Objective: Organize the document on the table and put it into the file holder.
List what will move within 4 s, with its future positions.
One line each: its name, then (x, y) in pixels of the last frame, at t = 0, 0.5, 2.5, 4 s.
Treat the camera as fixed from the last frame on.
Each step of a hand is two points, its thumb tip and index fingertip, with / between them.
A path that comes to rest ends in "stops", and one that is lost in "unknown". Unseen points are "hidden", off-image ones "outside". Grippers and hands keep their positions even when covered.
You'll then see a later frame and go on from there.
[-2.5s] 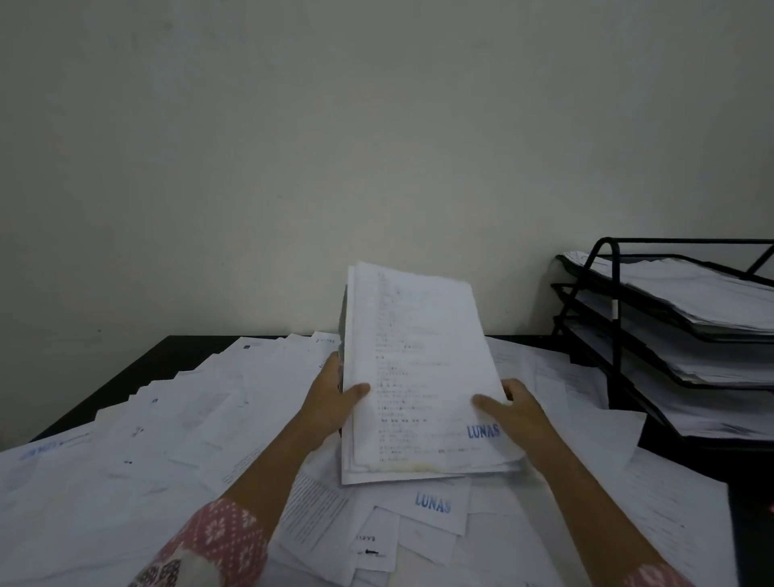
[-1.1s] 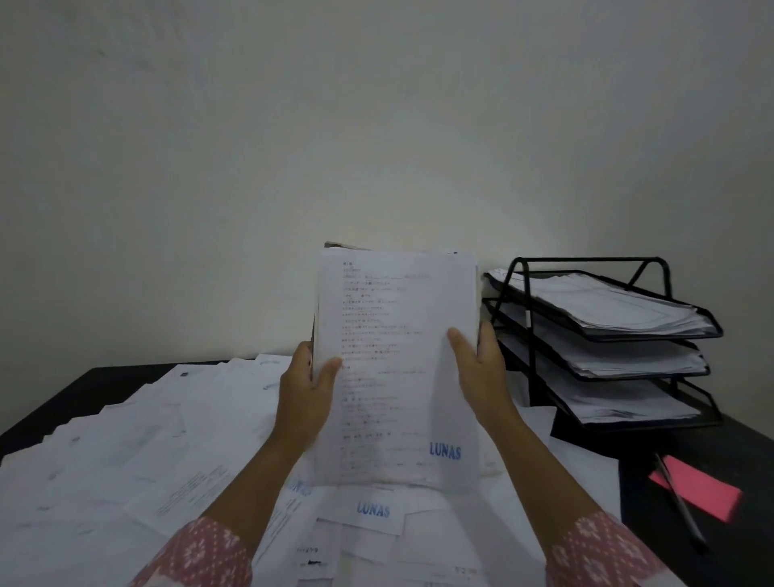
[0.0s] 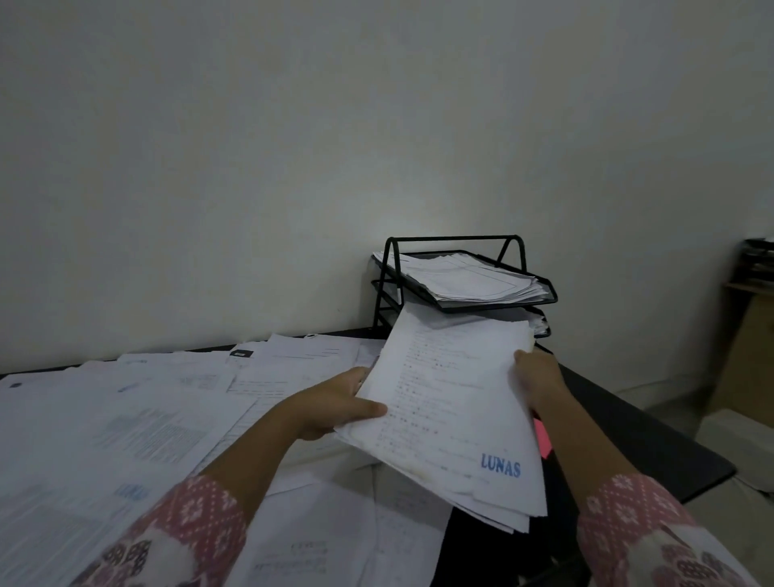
paper stack with handwritten list and blue LUNAS stamp: (453, 405) (486, 348) (474, 319) hidden
paper stack with printed text blocks: (85, 472) (85, 472) (85, 472) (28, 442)
left hand: (388, 408)/(387, 378) (428, 361)/(421, 346) (375, 414)/(374, 399) outside
right hand: (520, 354)/(516, 361) (541, 359)/(539, 371) (474, 328)/(493, 318) (164, 411)/(204, 393)

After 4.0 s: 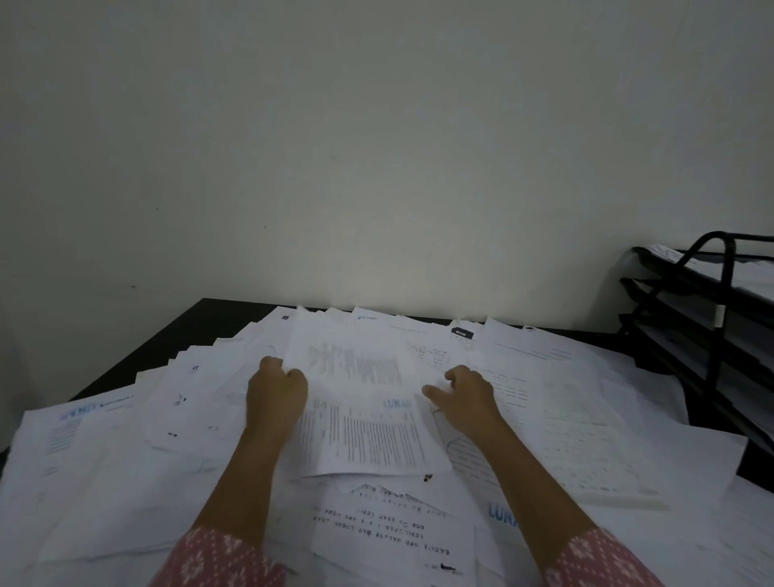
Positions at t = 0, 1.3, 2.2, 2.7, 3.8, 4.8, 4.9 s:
paper stack with printed text blocks: (360, 399) (404, 399) (426, 404) (414, 400) (525, 330) (538, 358) (565, 355)
left hand: (291, 367)/(284, 366) (316, 378)/(307, 369) (367, 405)/(376, 388) (364, 402)/(359, 383) (414, 267)/(416, 266) (429, 295)/(415, 277) (446, 288)/(431, 266)
right hand: (421, 383)/(448, 373) (463, 398)/(467, 396) (521, 414)/(509, 412) (483, 403)/(470, 404) (563, 288)/(572, 278) (571, 317)/(575, 316) (588, 312)/(594, 312)

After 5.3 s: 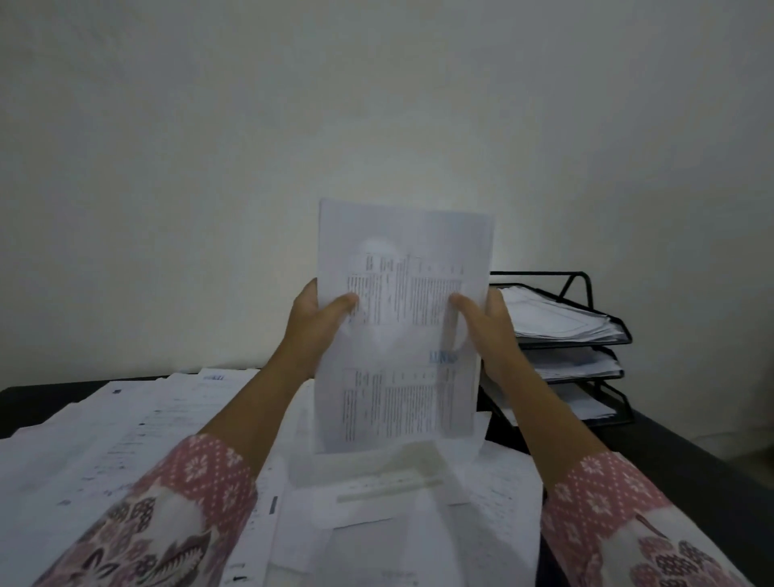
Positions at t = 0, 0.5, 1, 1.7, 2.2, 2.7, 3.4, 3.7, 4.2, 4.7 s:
paper stack with printed text blocks: (402, 327) (549, 338) (596, 349) (591, 319) (556, 300) (539, 306) (546, 306) (393, 300) stops
paper stack with stained handwritten top sheet: (381, 472) (381, 472) (381, 472) (381, 472) (381, 472) (381, 472) (381, 472) (381, 472) (381, 472) (378, 441)
left hand: (352, 291)/(347, 276) (471, 324)/(461, 315) (491, 350)/(487, 336) (518, 325)/(496, 318) (516, 342)/(496, 316) (514, 347)/(497, 315) (437, 381)/(428, 356) (324, 429)/(320, 404) (253, 454)/(249, 439) (244, 455)/(244, 436)
right hand: (456, 292)/(462, 286) (577, 311)/(573, 305) (606, 335)/(600, 339) (610, 344)/(614, 344) (586, 319)/(587, 314) (575, 327)/(577, 318) (495, 320)/(511, 313) (389, 396)/(405, 387) (395, 447)/(433, 429) (432, 396)/(434, 395)

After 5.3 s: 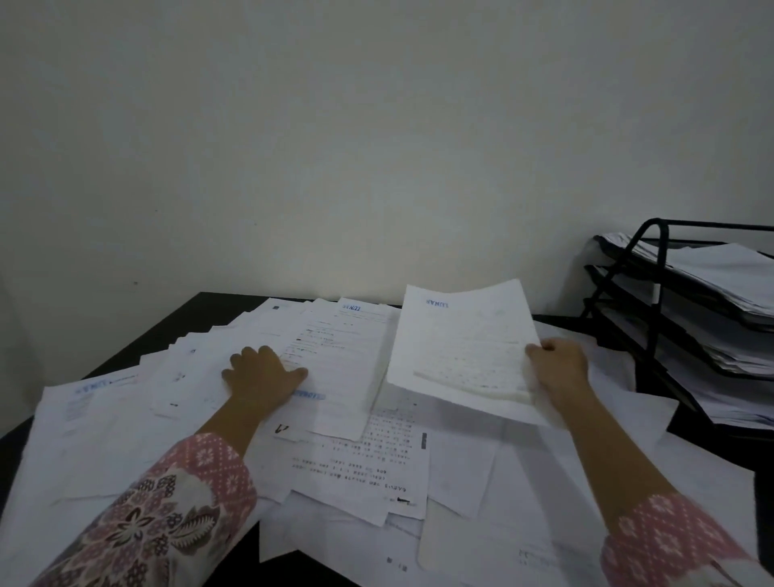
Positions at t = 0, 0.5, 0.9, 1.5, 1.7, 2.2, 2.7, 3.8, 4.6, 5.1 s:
paper stack with stained handwritten top sheet: (469, 351) (443, 368) (440, 362) (425, 368) (425, 366) (414, 373) (419, 342) (401, 375) (428, 299) (457, 316)
left hand: (304, 365)/(263, 353) (294, 355)/(292, 356) (307, 336)/(299, 338) (248, 351)/(240, 349) (266, 342)/(267, 332) (363, 342)/(348, 337) (364, 332)/(358, 312) (357, 363)/(353, 374) (368, 283)/(357, 272) (393, 288)/(382, 279)
right hand: (534, 348)/(527, 354) (507, 367)/(501, 363) (502, 366)/(498, 358) (490, 370)/(487, 358) (492, 370)/(486, 359) (482, 369)/(478, 356) (466, 357)/(470, 357) (450, 376)/(456, 366) (486, 304)/(495, 292) (508, 292)/(519, 287)

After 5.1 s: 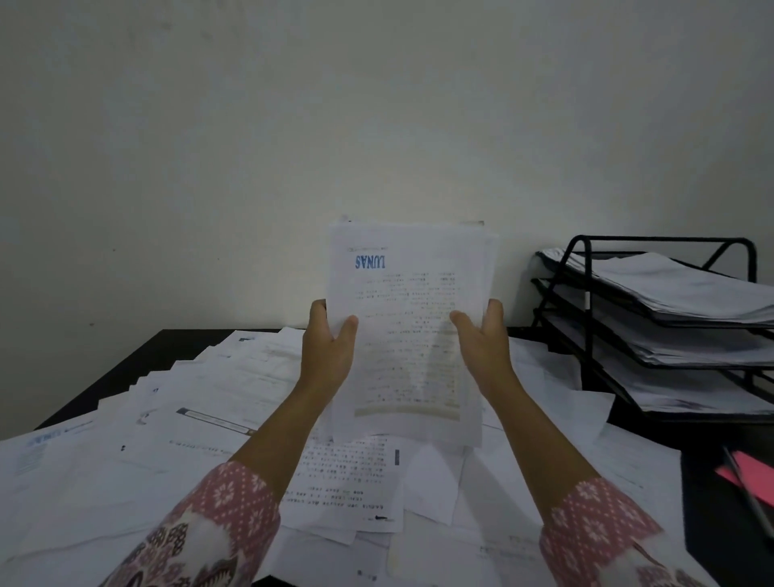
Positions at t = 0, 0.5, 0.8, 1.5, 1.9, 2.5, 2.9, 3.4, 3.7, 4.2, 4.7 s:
paper stack with stained handwritten top sheet: (408, 333) (486, 347) (543, 398) (670, 426) (694, 380) (704, 352) (701, 349) (677, 342) (672, 342) (629, 330) (629, 330)
left hand: (353, 312)/(343, 304) (433, 301)/(420, 287) (503, 335)/(484, 319) (593, 428)/(596, 413) (617, 402)/(642, 390) (664, 375)/(655, 360) (591, 403)/(583, 394) (575, 434)/(569, 416) (574, 432)/(570, 414) (542, 410)/(544, 397) (334, 400)/(337, 388)
right hand: (457, 308)/(467, 303) (573, 281)/(582, 277) (634, 329)/(633, 331) outside outside outside (759, 367)/(759, 364) (726, 344)/(734, 335) (718, 346)/(724, 345) (639, 359)/(643, 346) (438, 400)/(440, 397)

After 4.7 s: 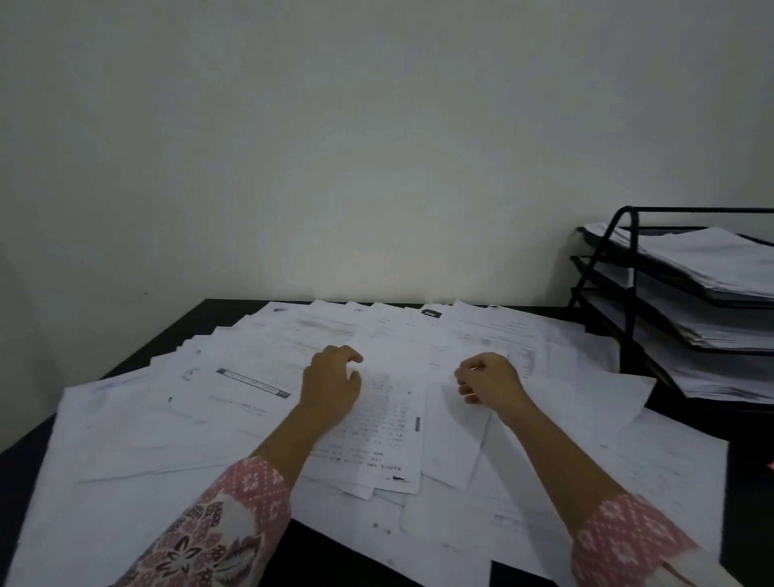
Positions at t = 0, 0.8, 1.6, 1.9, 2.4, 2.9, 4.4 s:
paper stack with dark-banded form on top: (276, 363) (272, 365) (327, 387) (347, 396) (359, 395) (358, 399) (413, 397)
left hand: (356, 368)/(359, 357) (317, 366)/(320, 364) (362, 375)/(357, 383) (325, 352)/(315, 356) (312, 360)/(299, 353) (316, 376)/(304, 358) (361, 375)/(353, 366)
right hand: (458, 373)/(461, 370) (402, 402)/(422, 393) (407, 386)/(405, 384) (402, 359)/(405, 380) (400, 380)/(399, 385) (396, 389)/(399, 383) (482, 375)/(482, 382)

